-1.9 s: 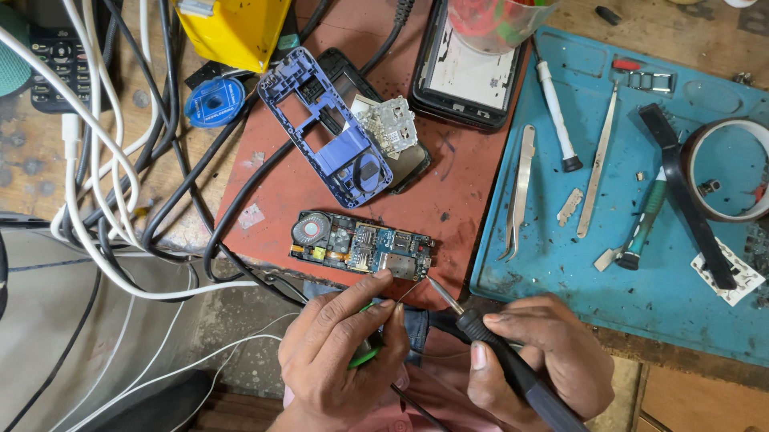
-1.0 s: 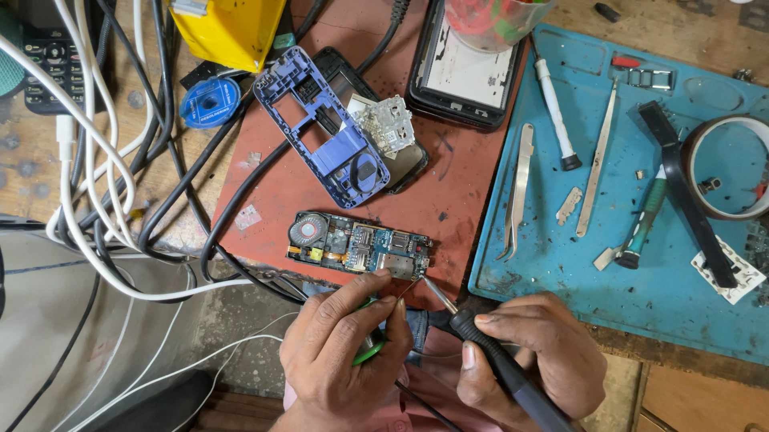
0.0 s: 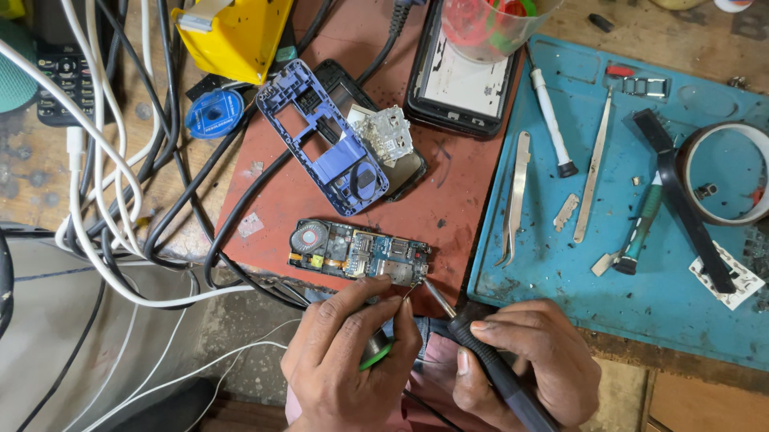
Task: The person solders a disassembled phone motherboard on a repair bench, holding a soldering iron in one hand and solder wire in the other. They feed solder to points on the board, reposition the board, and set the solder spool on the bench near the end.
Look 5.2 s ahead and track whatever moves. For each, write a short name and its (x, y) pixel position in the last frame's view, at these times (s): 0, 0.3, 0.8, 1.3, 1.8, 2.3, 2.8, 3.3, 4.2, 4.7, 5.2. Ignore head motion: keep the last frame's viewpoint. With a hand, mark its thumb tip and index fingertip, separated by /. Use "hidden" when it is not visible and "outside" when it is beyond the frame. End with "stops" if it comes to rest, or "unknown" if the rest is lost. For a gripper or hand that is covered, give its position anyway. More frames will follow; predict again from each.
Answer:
dark-handled soldering iron: (488, 356) (486, 356) (487, 358) (488, 356) (489, 356) (496, 359) (527, 367) (540, 361) (536, 364) (532, 361) (551, 346)
green solder wire spool: (375, 349) (378, 348) (378, 350) (378, 349) (376, 347) (375, 354) (384, 402) (386, 391) (372, 355) (353, 361) (358, 371)
left hand: (402, 301)/(390, 298) (401, 299)/(392, 297) (401, 305)/(393, 302) (402, 302)/(394, 298) (401, 303)/(394, 302) (403, 313)/(394, 308) (447, 385)/(433, 372) (414, 389)/(429, 363) (415, 378)/(421, 346) (421, 389)/(416, 354) (411, 347)/(398, 335)
right hand: (464, 344)/(484, 321) (462, 343)/(483, 321) (462, 342)/(483, 320) (460, 348)/(483, 325) (463, 347)/(486, 323) (478, 353)/(498, 329) (458, 397)/(494, 378) (471, 381)/(506, 370) (469, 387)/(502, 373) (459, 382)/(497, 367) (478, 366)/(525, 330)

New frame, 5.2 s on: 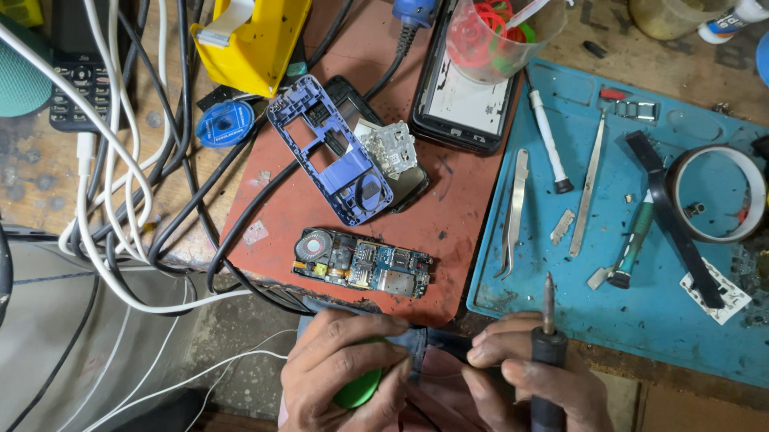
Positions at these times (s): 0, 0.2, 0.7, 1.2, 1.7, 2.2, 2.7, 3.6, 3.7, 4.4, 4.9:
dark-handled soldering iron: (548, 358) (526, 363) (488, 364) (487, 362) (484, 362) (483, 362) (480, 361) (481, 364) (481, 364) (481, 365) (509, 363)
green solder wire spool: (358, 382) (362, 370) (358, 367) (369, 362) (377, 359) (377, 361) (377, 361) (379, 352) (379, 352) (380, 355) (378, 359)
left hand: (410, 357)/(398, 345) (398, 344)/(387, 331) (395, 338)/(382, 329) (403, 325)/(388, 322) (404, 323)/(393, 317) (398, 333)/(391, 321) (396, 320)/(391, 314) (402, 326)/(399, 315) (401, 324)/(398, 314) (398, 331)/(395, 325) (392, 337)/(393, 328)
right hand: (477, 377)/(523, 341) (492, 365)/(533, 318) (466, 353)/(483, 326) (467, 349)/(483, 324) (461, 347)/(476, 324) (461, 349)/(477, 328) (456, 345)/(473, 326) (456, 350)/(473, 329) (455, 348)/(473, 327) (456, 347)/(472, 328) (498, 368)/(541, 362)

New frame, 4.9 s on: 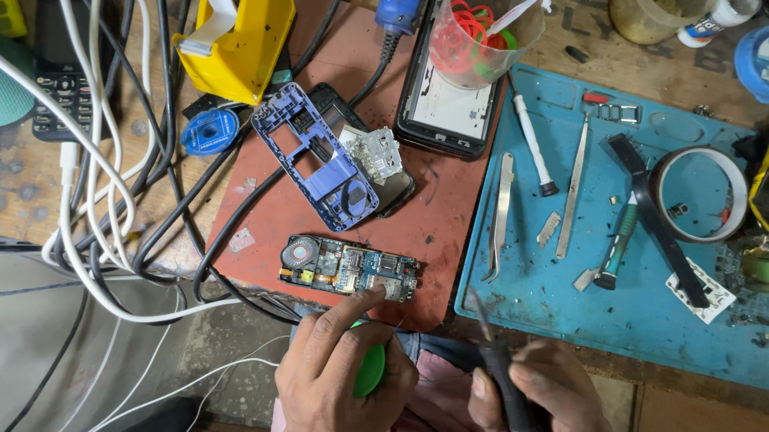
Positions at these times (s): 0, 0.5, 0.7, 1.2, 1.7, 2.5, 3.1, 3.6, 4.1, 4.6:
dark-handled soldering iron: (499, 366) (569, 378) (611, 414) (592, 390) (510, 384) (565, 348) (494, 364) (483, 361) stops
green solder wire spool: (368, 365) (366, 367) (365, 367) (365, 369) (368, 420) (343, 385) (366, 371) stops
left hand: (381, 342)/(382, 334) (382, 343)/(380, 329) (385, 342)/(382, 328) (387, 340)/(384, 329) (428, 391)/(414, 384) (390, 351)/(374, 344) (386, 328)/(379, 322) stops
right hand: (489, 372)/(530, 364) (548, 409)/(590, 400) (585, 417)/(570, 383) (561, 403)/(530, 384) (467, 422)/(473, 399) (485, 376)/(515, 358) (478, 367)/(500, 340) (464, 363)/(484, 338) (460, 359)/(479, 335) (461, 357)/(479, 333)

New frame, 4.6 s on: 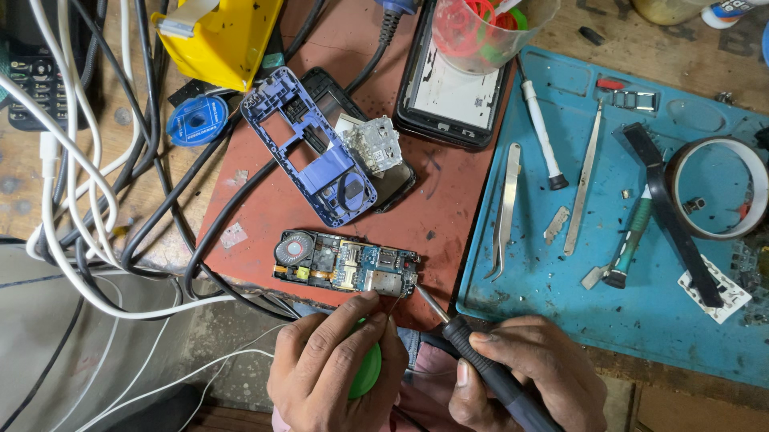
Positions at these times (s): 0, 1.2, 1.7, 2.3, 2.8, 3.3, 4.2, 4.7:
dark-handled soldering iron: (482, 359) (482, 360) (481, 362) (481, 364) (481, 364) (482, 365) (486, 366) (487, 334)
green solder wire spool: (364, 366) (365, 363) (365, 362) (368, 362) (367, 361) (364, 363) (363, 364) (348, 365)
right hand: (462, 355)/(481, 331) (461, 357)/(482, 336) (460, 354)/(478, 334) (462, 355)/(480, 337) (459, 355)/(479, 335) (458, 356)/(477, 333) (468, 358)/(488, 337) (455, 330)/(474, 300)

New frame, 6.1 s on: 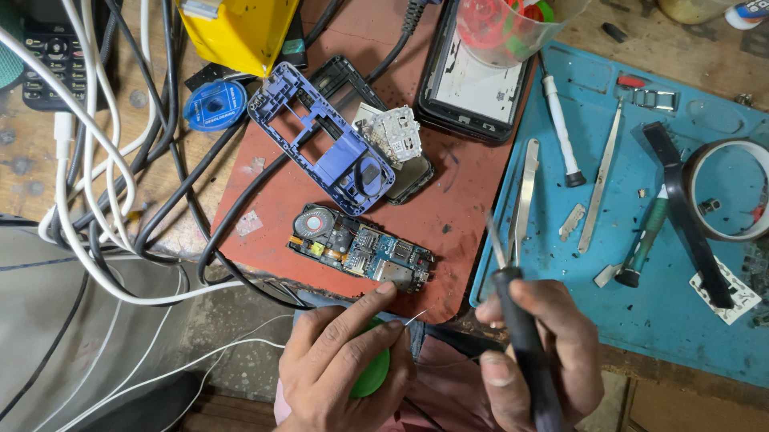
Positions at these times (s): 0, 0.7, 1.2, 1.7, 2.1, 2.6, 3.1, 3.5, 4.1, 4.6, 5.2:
dark-handled soldering iron: (521, 326) (477, 359) stops
right hand: (491, 329)/(522, 281) (458, 350)/(482, 328) (460, 347)/(481, 322) (460, 347)/(479, 322) (456, 358)/(480, 331) (455, 355)/(480, 328) stops

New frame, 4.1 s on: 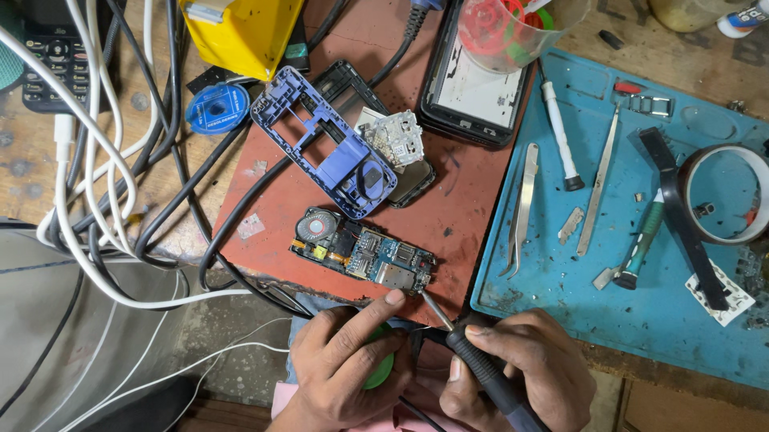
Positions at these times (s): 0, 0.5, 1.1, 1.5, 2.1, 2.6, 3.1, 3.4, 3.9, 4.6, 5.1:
dark-handled soldering iron: (478, 364) (478, 364) (478, 363) (483, 369) (625, 414) (574, 376) (551, 366) (568, 347) (579, 339) (591, 351) (581, 346)
right hand: (458, 350)/(478, 324) (460, 350)/(479, 323) (457, 352)/(479, 325) (464, 360)/(485, 333) (606, 411)/(634, 400) (553, 402)/(596, 382) (491, 373)/(566, 324) (483, 369)/(577, 305) (463, 346)/(607, 281) (482, 367)/(616, 303) (501, 347)/(591, 303)

